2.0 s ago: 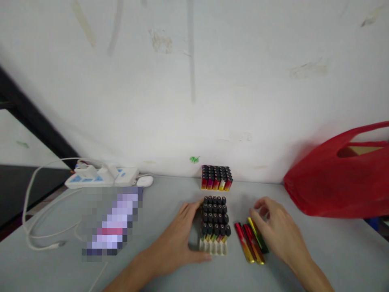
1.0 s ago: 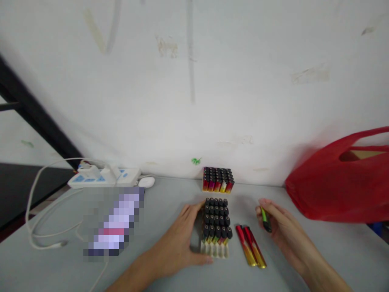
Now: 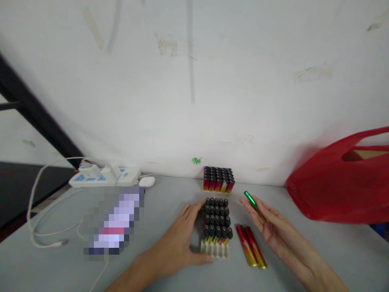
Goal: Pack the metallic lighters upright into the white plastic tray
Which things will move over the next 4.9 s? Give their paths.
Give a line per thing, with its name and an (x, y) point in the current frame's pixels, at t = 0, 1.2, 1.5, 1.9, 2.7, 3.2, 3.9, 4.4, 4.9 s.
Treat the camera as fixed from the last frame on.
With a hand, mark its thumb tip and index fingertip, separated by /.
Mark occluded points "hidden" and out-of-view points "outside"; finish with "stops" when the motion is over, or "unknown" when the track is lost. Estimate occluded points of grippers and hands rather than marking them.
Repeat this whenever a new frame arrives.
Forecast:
green and gold metallic lighter: (255, 206) (251, 227) (248, 230) (248, 230) (244, 232) (245, 233) (237, 230) (215, 258) (212, 252)
left hand: (215, 266)/(210, 203) (212, 262)/(206, 200) (212, 260)/(207, 199) (211, 259)/(207, 200) (210, 259)/(206, 202) (210, 259)/(206, 202) (212, 259)/(208, 202) (210, 255)/(211, 202) (208, 255)/(211, 203)
right hand: (256, 205)/(252, 200) (250, 206)/(257, 241) (242, 212)/(251, 245) (240, 214)/(250, 244) (239, 214)/(245, 244) (236, 219)/(243, 244) (236, 230)/(232, 230) (215, 270)/(211, 254) (213, 264)/(207, 248)

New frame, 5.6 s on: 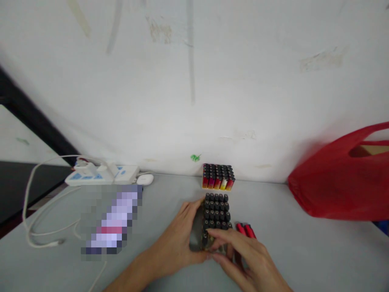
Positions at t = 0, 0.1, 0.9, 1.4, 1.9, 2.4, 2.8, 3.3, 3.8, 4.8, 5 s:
red and gold metallic lighter: (250, 232) (250, 232) (256, 244) (257, 217) (246, 227) (247, 229) (244, 232) (244, 230) (248, 229) (246, 229) (251, 222)
right hand: (216, 256)/(207, 235) (220, 251)/(212, 233) (250, 231)/(255, 239) (251, 204)/(252, 211) (241, 210)/(246, 242) (239, 213)/(248, 244) (236, 218)/(245, 247) (238, 211)/(245, 245) (241, 210)/(247, 243) (241, 211)/(244, 240) (249, 210)/(240, 219)

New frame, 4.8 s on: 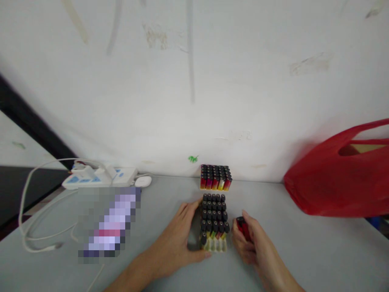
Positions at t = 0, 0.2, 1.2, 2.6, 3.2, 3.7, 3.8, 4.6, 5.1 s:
red and gold metallic lighter: (244, 229) (248, 222) (215, 250) (209, 241) stops
red and gold metallic lighter: (243, 243) (243, 243) hidden (240, 232) (244, 226) stops
right hand: (238, 211)/(241, 240) (246, 210)/(237, 219) (214, 255)/(208, 244) (236, 226)/(246, 237) (236, 208)/(238, 222) (233, 211)/(230, 228) (238, 208)/(230, 229) (236, 212)/(242, 237) (238, 213)/(240, 236)

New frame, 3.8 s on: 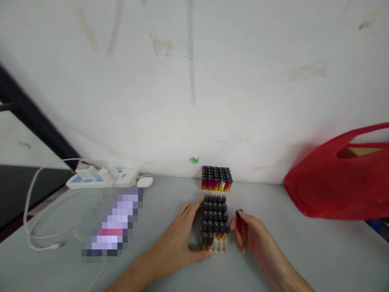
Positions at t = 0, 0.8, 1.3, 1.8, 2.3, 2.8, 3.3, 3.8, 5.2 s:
red and gold metallic lighter: (242, 227) (243, 228) (243, 226) (241, 228) (241, 228) (242, 229) (242, 230) (241, 229) (250, 216)
right hand: (239, 208)/(231, 230) (237, 213)/(243, 238) (238, 214)/(241, 236) (234, 217)/(241, 238) (234, 218)/(241, 237) (238, 213)/(242, 240) (235, 217)/(242, 239) (234, 214)/(241, 240) (251, 210)/(245, 205)

